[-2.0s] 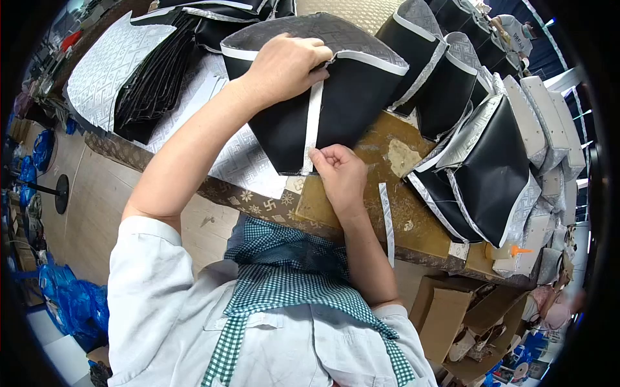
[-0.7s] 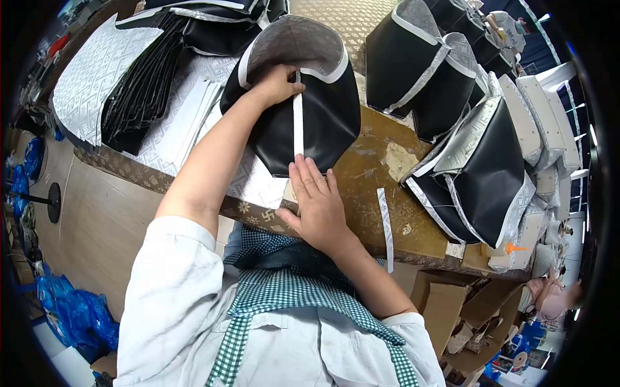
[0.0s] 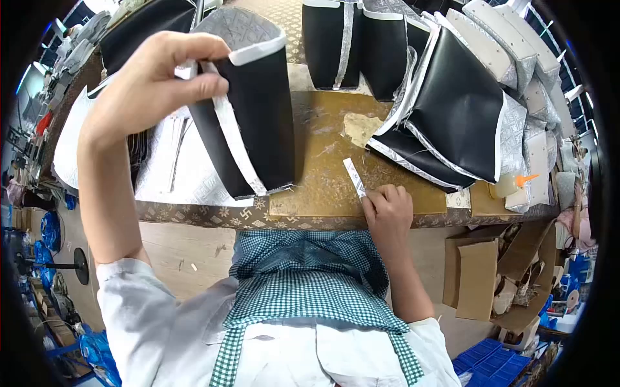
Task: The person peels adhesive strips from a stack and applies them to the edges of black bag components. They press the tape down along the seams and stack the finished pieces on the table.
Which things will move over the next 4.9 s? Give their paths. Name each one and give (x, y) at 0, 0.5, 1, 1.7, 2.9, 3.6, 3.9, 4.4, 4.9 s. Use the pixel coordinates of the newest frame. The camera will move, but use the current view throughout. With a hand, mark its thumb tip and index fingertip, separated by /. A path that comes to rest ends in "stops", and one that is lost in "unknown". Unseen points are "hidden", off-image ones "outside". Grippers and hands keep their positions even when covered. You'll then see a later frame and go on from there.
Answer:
black bag shell with silver trim: (242, 111) (231, 78) (231, 95) (214, 100) (226, 112) (236, 118) (237, 114) (238, 112) (261, 129)
silver adhesive strip: (362, 193) (361, 197) (334, 188) (245, 139) (248, 128) (253, 135) (257, 140) (251, 136) (252, 166)
left hand: (225, 91)/(223, 69) outside (213, 61)/(216, 69) (231, 83)/(217, 92) (234, 88)/(230, 69) (247, 103)/(248, 89) (246, 102)/(248, 87) (246, 101)/(247, 79) (255, 84)/(243, 92)
right hand: (368, 199)/(371, 195) (365, 195)/(369, 196) (337, 186)/(340, 189) (258, 150)/(261, 155) (264, 160)/(272, 160) (262, 175)/(259, 157) (237, 143)/(242, 115) (260, 216)/(256, 174) (261, 211)/(309, 118)

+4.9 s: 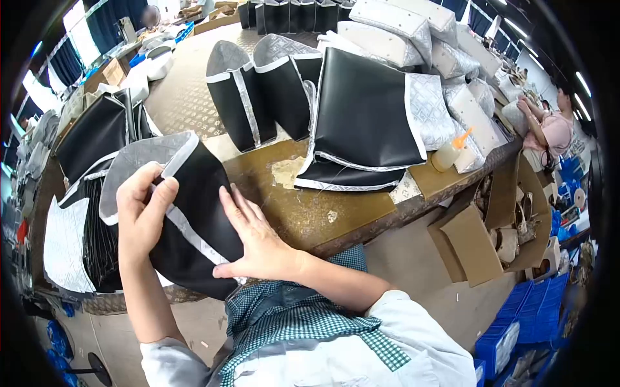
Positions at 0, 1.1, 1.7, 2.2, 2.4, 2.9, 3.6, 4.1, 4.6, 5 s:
black bag shell with silver trim: (184, 213) (363, 84) (344, 84) stops
silver adhesive strip: (194, 239) (351, 110) stops
stack of silver adhesive strips: (137, 242) (137, 242) (132, 231) (144, 242) (157, 236) (197, 248) (188, 248) (199, 252) (208, 251) (213, 255)
silver adhesive strip: hidden hidden hidden hidden hidden hidden (230, 222) (224, 251) (224, 256) (231, 260)
left hand: (173, 181)/(168, 188) (249, 199)/(245, 165) (139, 235)/(127, 235) (150, 244)/(123, 231) (149, 241)/(139, 228) (198, 248)/(207, 234) (170, 245)/(200, 230) (204, 260)/(218, 250) (202, 246)/(211, 245) (207, 256)/(219, 245)
right hand: (218, 271)/(226, 188) (379, 127)/(363, 96) (273, 200)/(258, 183) (244, 245)/(232, 237) (237, 248)/(224, 237) (203, 215)/(198, 200) (253, 173)/(250, 170) (219, 218)/(210, 207) (222, 230)/(221, 227) (229, 225)/(230, 221)

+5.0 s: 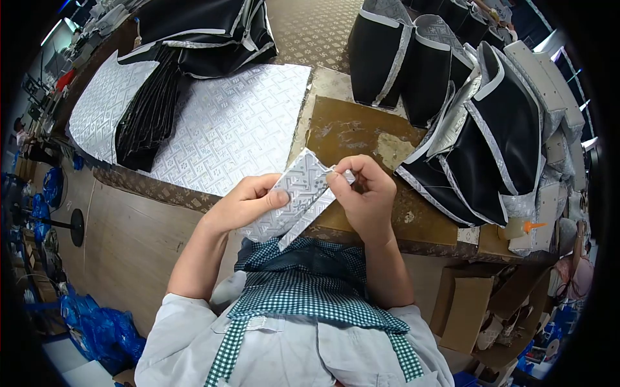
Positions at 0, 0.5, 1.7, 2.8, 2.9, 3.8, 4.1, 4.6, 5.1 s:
stack of silver adhesive strips: (291, 195) (278, 207) (220, 150) (206, 143) stops
silver adhesive strip: (312, 213) (304, 218) (349, 276) (368, 252) (380, 272) (447, 258) (421, 250) (391, 248) (333, 205)
silver adhesive strip: hidden hidden (355, 252) (349, 218) (360, 244) (443, 197) (421, 216) (371, 203) (304, 180)
silver adhesive strip: hidden hidden hidden (338, 207) (374, 232) (240, 209) (184, 96) hidden hidden
left hand: (289, 195)/(300, 186) (299, 178)/(291, 199) (213, 109)/(199, 129) (329, 192)/(325, 186) (287, 166)/(283, 163) (181, 151)/(187, 153) (155, 113)/(151, 107) (198, 166)/(194, 158) (316, 165)/(321, 160)
right hand: (331, 174)/(336, 172) (317, 189)/(321, 186) (438, 259)/(433, 252) (388, 215)/(395, 210) (437, 219)/(434, 218) (492, 212)/(485, 206) (473, 203)/(464, 202) (433, 191)/(430, 193) (354, 159)/(351, 155)

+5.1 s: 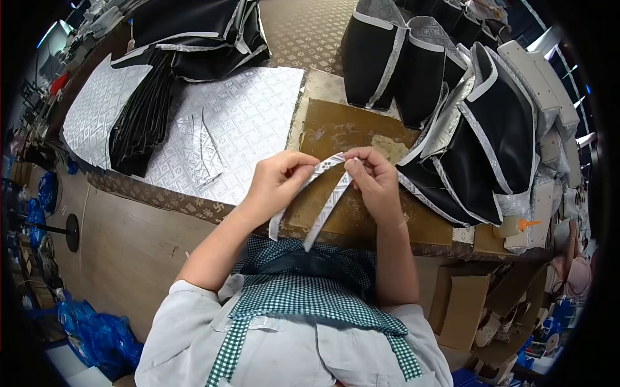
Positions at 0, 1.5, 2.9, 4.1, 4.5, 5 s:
black bag shell with silver trim: (184, 21) (184, 21) (198, 1) (440, 137) (435, 138) (416, 136)
silver adhesive strip: (298, 184) (325, 188) (362, 150) (391, 187) (392, 178) (383, 167)
left hand: (310, 169)/(315, 164) (324, 191)/(320, 191) outside/(173, 6) (415, 138)/(402, 125) (411, 126)/(395, 120) (395, 140)/(384, 122)
right hand: (348, 162)/(345, 158) (356, 165)/(374, 137) (363, 155)/(365, 154) (379, 199)/(384, 203) (382, 194)/(384, 195) (373, 192)/(373, 196)

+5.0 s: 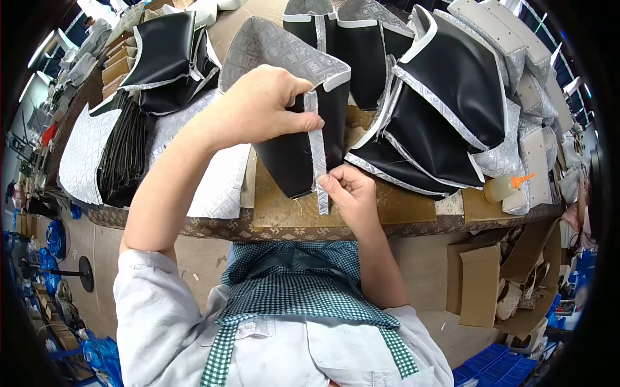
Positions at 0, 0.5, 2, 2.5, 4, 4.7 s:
black bag shell with silver trim: (291, 111) (291, 113) (274, 125) (280, 129) (183, 54) (218, 109)
silver adhesive strip: hidden hidden hidden hidden (251, 210) (327, 218)
silver adhesive strip: (318, 153) (315, 142) (294, 139) (298, 139) hidden hidden
left hand: (312, 123)/(299, 109) (311, 109)/(303, 93) (287, 113)/(279, 107) (282, 93)/(276, 89) (43, 84)/(40, 81) (198, 59)/(207, 47)
right hand: (320, 179)/(324, 184) (319, 181)/(321, 185) (289, 205)/(299, 162) (303, 236)/(312, 196) (265, 203)/(264, 193) (322, 204)/(326, 208)

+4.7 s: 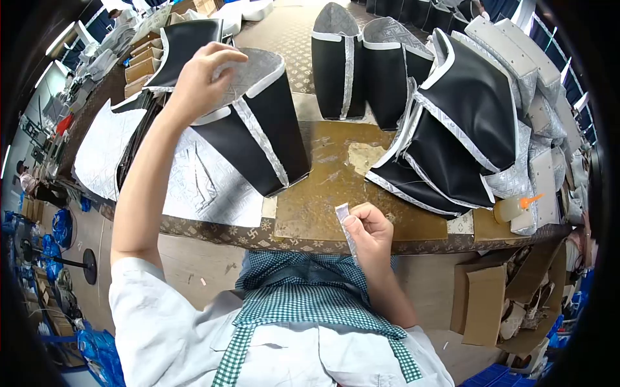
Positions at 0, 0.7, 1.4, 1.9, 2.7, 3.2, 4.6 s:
black bag shell with silver trim: (254, 121) (240, 121) (240, 123) (242, 125) (256, 131) (257, 136) (271, 176)
silver adhesive strip: (349, 232) (274, 161) (274, 160) (270, 145) (268, 146) (275, 157) (319, 193)
left hand: (234, 70)/(242, 58) (259, 105)/(240, 117) (258, 127)/(255, 113) (256, 118)/(256, 98) (249, 111)/(246, 102) (257, 122)/(252, 116) (323, 181)/(306, 165)
right hand: (345, 218)/(348, 222) (275, 155)/(280, 166) (277, 153)/(278, 158) (284, 174)/(287, 177) (285, 173)/(294, 170) (248, 152)/(257, 130) (302, 216)/(326, 158)

